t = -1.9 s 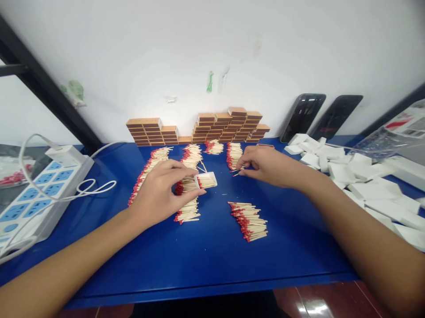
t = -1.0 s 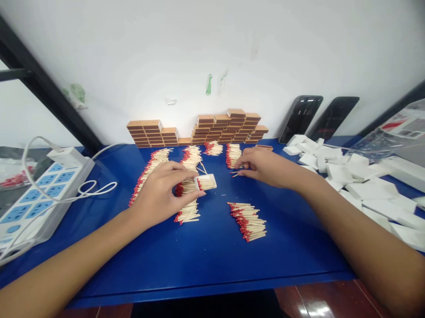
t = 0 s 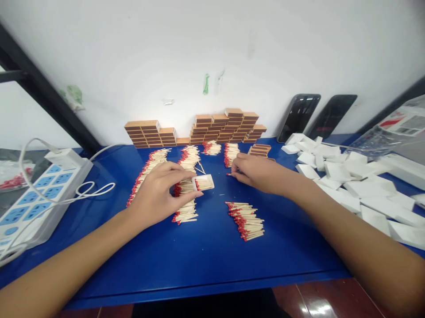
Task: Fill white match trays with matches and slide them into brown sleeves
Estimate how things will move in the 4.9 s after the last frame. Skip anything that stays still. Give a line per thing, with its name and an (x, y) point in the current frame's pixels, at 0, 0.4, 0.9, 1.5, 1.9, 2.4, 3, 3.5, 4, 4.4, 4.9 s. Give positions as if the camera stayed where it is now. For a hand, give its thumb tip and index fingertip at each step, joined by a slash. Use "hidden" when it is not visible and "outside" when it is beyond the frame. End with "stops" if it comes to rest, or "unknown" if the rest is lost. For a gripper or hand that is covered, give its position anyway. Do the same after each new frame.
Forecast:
small bunch of red-tipped matches: (231, 175) (212, 175) (205, 183) hidden hidden hidden hidden hidden hidden hidden hidden
small bunch of red-tipped matches: hidden hidden hidden (235, 169) (235, 169) (235, 169) (236, 171) (233, 171) (233, 174) (233, 175) (230, 176)
right hand: (235, 173)/(238, 177) (217, 174)/(220, 176) (209, 183)/(209, 183) (238, 159)/(237, 163) (242, 169)/(238, 171) (240, 168)/(235, 170) (246, 173)/(247, 176) (237, 171)/(240, 173) (240, 168)/(241, 171) (240, 170)/(242, 174) (231, 174)/(239, 179)

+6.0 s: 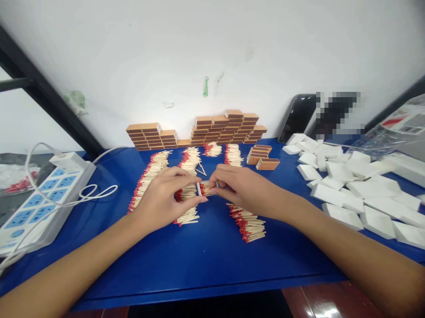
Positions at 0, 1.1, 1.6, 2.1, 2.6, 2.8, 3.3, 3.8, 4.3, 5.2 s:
small bunch of red-tipped matches: hidden (234, 173) (235, 175) (235, 174) (232, 175) (231, 175) (227, 176) (209, 185) hidden hidden
right hand: (209, 191)/(214, 192) (240, 172)/(240, 175) (235, 174)/(233, 174) (235, 174)/(233, 172) (238, 174)/(239, 176) (238, 173)/(239, 177) (234, 173)/(239, 178) (215, 184)/(216, 187) (218, 183)/(224, 186) (212, 185)/(217, 186)

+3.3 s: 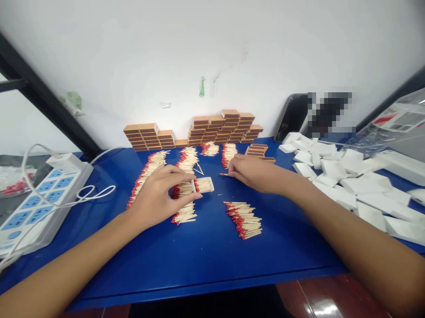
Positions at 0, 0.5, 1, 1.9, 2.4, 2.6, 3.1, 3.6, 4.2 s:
small bunch of red-tipped matches: (224, 175) (207, 184) hidden hidden hidden hidden hidden hidden hidden
right hand: (231, 172)/(236, 176) (212, 183)/(213, 186) (215, 181)/(221, 184) (209, 184)/(214, 185) (210, 182)/(214, 183) (208, 180)/(213, 183) (209, 180)/(215, 182) (237, 164)/(236, 166) (238, 169)/(239, 171)

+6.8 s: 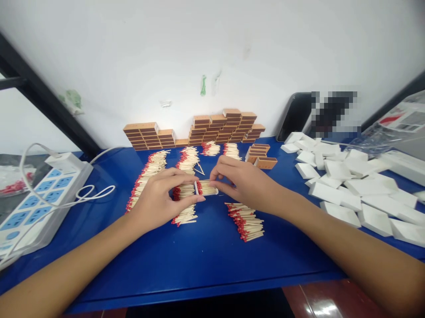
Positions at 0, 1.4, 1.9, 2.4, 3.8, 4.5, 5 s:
white match tray: (207, 188) (202, 182) (203, 179) (198, 173) (199, 173) (200, 178) hidden
brown matchbox sleeve: (266, 163) (266, 163) (238, 169) (220, 170) (220, 167) (214, 174) (204, 194)
left hand: (204, 198)/(201, 181) (198, 193)/(196, 175) (197, 192)/(194, 175) (193, 185)/(188, 169) (195, 184)/(189, 168) (199, 191)/(194, 173) (209, 215)/(195, 187)
right hand: (211, 183)/(214, 183) (267, 152)/(278, 154) (241, 166)/(243, 169) (215, 160)/(219, 169) (215, 155)/(216, 164) (212, 158)/(205, 168) (200, 195)/(187, 176)

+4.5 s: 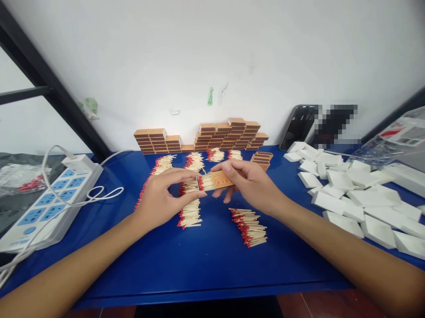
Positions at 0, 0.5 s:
brown matchbox sleeve: (221, 179) (212, 198)
left hand: (205, 195)/(201, 177) (214, 219)/(201, 191)
right hand: (219, 165)/(212, 173) (208, 199)/(194, 180)

